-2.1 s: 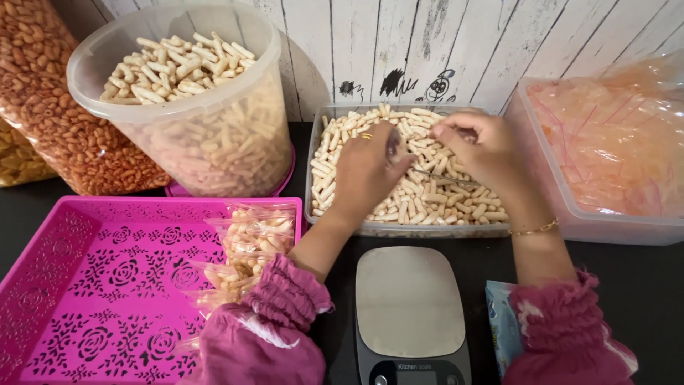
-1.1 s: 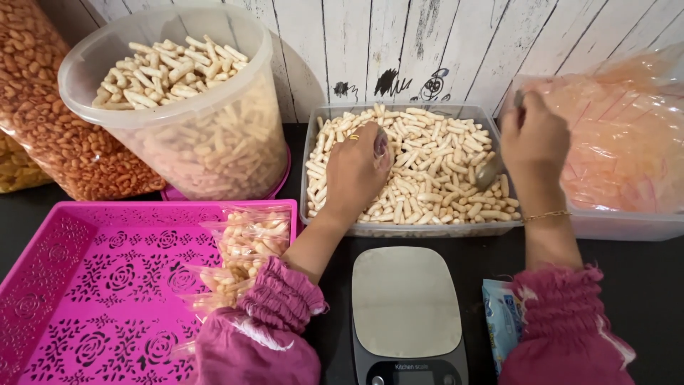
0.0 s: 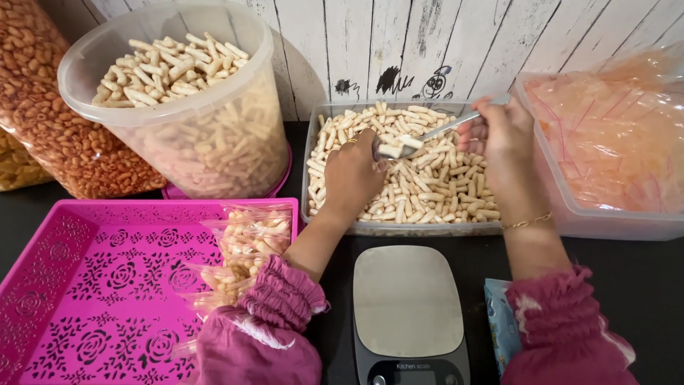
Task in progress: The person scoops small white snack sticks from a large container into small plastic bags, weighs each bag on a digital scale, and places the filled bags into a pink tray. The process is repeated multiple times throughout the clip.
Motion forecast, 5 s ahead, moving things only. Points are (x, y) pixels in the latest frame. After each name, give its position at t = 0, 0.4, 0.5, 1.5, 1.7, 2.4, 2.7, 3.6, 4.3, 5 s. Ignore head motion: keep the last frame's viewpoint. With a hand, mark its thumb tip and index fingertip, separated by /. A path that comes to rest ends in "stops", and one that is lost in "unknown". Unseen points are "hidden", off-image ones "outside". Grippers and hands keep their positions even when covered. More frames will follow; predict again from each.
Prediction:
metal spoon: (438, 132) (426, 118) (424, 119) (434, 147) (434, 149) (432, 124) (424, 115) (433, 143) (442, 123) (444, 108)
small clear zip bag: (378, 153) (372, 148) (372, 150) (371, 144) (370, 144) (374, 150) (369, 144) (371, 142) (375, 153) (375, 144)
left hand: (381, 169)/(373, 152) (390, 158)/(374, 144) (391, 156)/(375, 142) (384, 152)/(374, 143) (382, 154)/(373, 143) (387, 163)/(375, 145) (391, 154)/(370, 139) (391, 152)/(376, 141) (391, 162)/(378, 146) (397, 144)/(381, 128)
right hand: (484, 104)/(477, 108) (461, 104)/(452, 103) (461, 103)/(453, 103) (451, 136)/(446, 137) (455, 137)/(448, 140) (473, 106)/(468, 104) (462, 105)/(453, 103) (458, 133)/(452, 130) (481, 104)/(478, 104) (495, 91)/(482, 97)

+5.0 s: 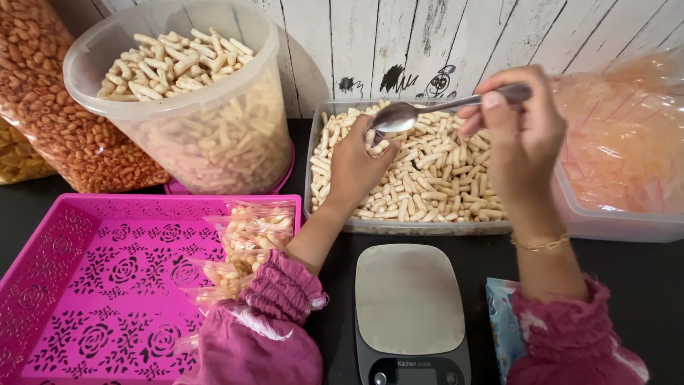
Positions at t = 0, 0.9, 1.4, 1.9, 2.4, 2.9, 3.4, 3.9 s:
metal spoon: (447, 106) (451, 121) (431, 128) (445, 129) (487, 113) (478, 102) (446, 167) (428, 201)
small clear zip bag: (376, 142) (381, 146) (388, 153) (388, 150) (383, 146) (382, 144) (396, 166) (399, 164)
left hand: (399, 142)/(382, 126) (397, 152)/(387, 135) (406, 160)/(395, 140) (407, 162)/(396, 131) (400, 148)/(386, 129) (403, 144)/(396, 126) (408, 143)/(413, 122) (414, 147)/(410, 139)
right hand: (497, 90)/(485, 95) (497, 98)/(482, 104) (459, 108)/(452, 113) (486, 101)/(478, 105) (527, 85)/(515, 93) (529, 87)/(519, 89) (465, 160)/(470, 162) (416, 144)/(417, 141)

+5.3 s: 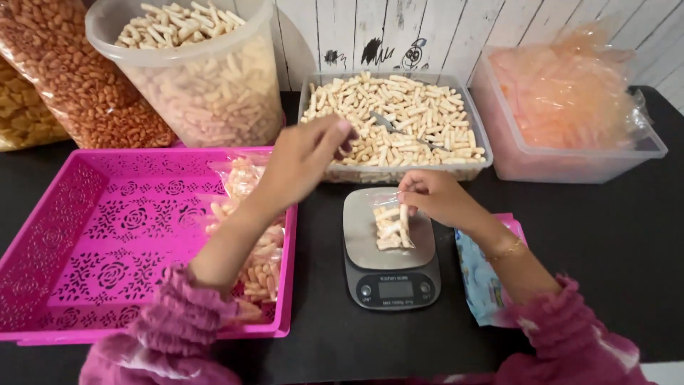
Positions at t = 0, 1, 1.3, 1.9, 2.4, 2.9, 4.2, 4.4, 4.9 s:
small clear zip bag: (391, 221) (394, 226) (393, 225) (365, 170) (346, 144) (366, 106) (388, 87) (389, 127) (388, 226)
left hand: (351, 125)/(358, 145) (350, 180)/(349, 182) (362, 188)/(357, 188) (367, 195)/(349, 164) (339, 156)/(336, 140) (368, 113)/(364, 112) (394, 111)/(390, 108) (399, 159)/(389, 131) (353, 155)/(356, 146)
right hand: (404, 199)/(402, 199) (411, 191)/(405, 186) (405, 199)/(401, 200) (398, 158)/(393, 158) (408, 160)/(403, 157) (395, 92)/(390, 92) (397, 79)/(397, 76) (396, 117)/(396, 110) (379, 207)/(385, 199)

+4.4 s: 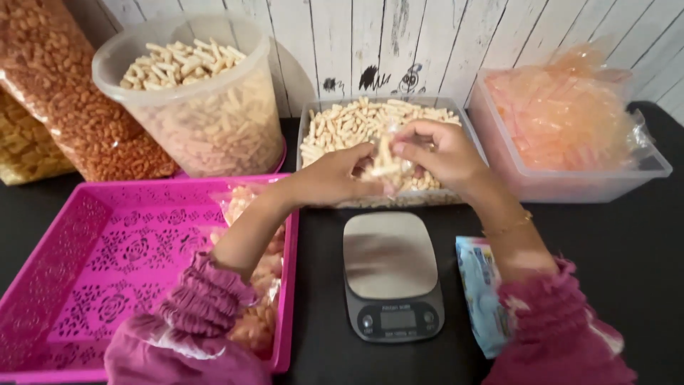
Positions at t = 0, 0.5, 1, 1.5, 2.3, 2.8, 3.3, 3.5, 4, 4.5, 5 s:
small clear zip bag: (387, 160) (391, 255) (391, 254) (393, 249) (377, 221) (367, 210) (198, 325) (169, 330) (190, 338) (212, 325) hidden
left hand: (398, 193)/(388, 163) (353, 187)/(356, 176) (353, 188)/(354, 179) (357, 195)/(355, 187) (368, 216)/(366, 203) (351, 186)/(355, 173) (162, 334)/(169, 320) (146, 372)/(165, 318) (173, 351)/(187, 335) (195, 336)/(194, 311) (433, 158)/(428, 148)
right hand: (394, 148)/(394, 141) (381, 236)/(387, 227) (401, 214)/(404, 215) (400, 220)/(404, 221) (391, 212)/(387, 207) (387, 202)/(385, 201) (223, 314)/(227, 301) (187, 319)/(188, 310) (244, 336)/(237, 319) (232, 344)/(234, 316) (503, 136)/(507, 131)

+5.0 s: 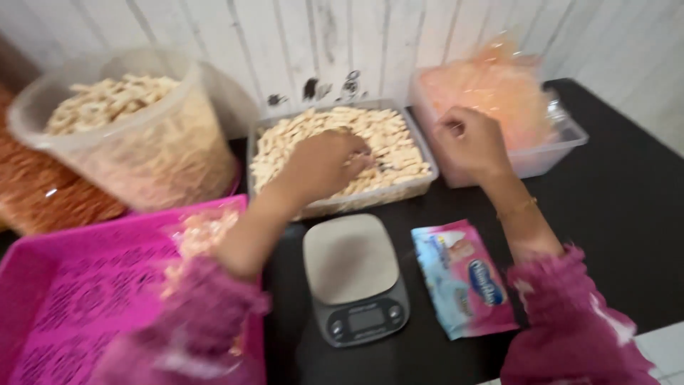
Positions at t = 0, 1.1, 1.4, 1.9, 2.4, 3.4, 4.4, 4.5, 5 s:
metal spoon: (383, 167) (383, 167) (383, 167) (383, 167) (383, 167) (383, 167) (351, 158) (353, 147) (385, 125)
small clear zip bag: hidden (512, 64) (425, 74) (333, 93) (322, 115) (325, 129) (310, 129) (310, 131) (313, 138)
left hand: (371, 162)/(366, 153) (449, 149)/(463, 131) (419, 82)/(403, 54) (318, 86)/(299, 78) (328, 112)/(328, 111) (339, 137)/(322, 120) (316, 135)/(302, 127) (316, 135)/(302, 129) (320, 141)/(308, 135)
right hand: (435, 131)/(438, 125) (514, 81)/(511, 89) (446, 78)/(444, 80) (351, 89)/(350, 89) (323, 122)/(327, 113) (330, 127)/(319, 125) (372, 163)/(374, 162) (369, 158)/(371, 154) (385, 100)/(396, 107)

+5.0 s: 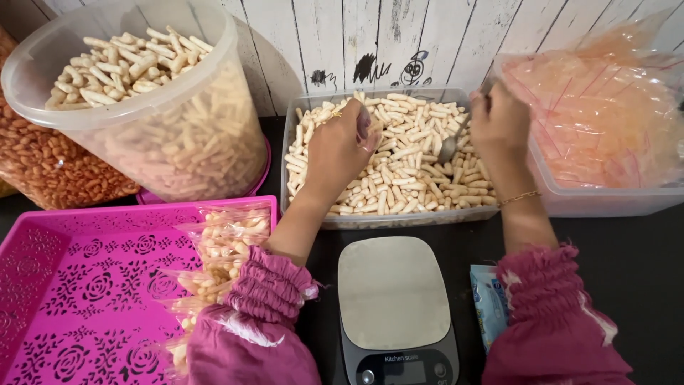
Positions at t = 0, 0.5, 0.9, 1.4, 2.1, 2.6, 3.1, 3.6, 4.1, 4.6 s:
metal spoon: (462, 128) (434, 134) (433, 108) (400, 108) (426, 135) (419, 137) (439, 108) (411, 95) (422, 93) (446, 115)
small clear zip bag: (370, 135) (360, 134) (359, 133) (361, 133) (358, 129) (356, 128) (352, 129) (358, 128) (358, 129) (353, 123)
left hand: (378, 139)/(364, 131) (362, 146)/(354, 135) (366, 149)/(354, 136) (387, 136)/(356, 124) (375, 141)/(356, 132) (371, 138)/(355, 130) (363, 138)/(350, 132) (383, 130)/(356, 128) (390, 130)/(370, 121) (374, 124)/(357, 123)
right hand: (469, 96)/(480, 106) (453, 115)/(445, 124) (467, 85)/(458, 94) (421, 93)/(415, 102) (443, 119)/(437, 123) (437, 123)/(429, 129) (476, 87)/(466, 95) (444, 79)/(434, 90) (457, 72)/(449, 82) (469, 90)/(462, 101)

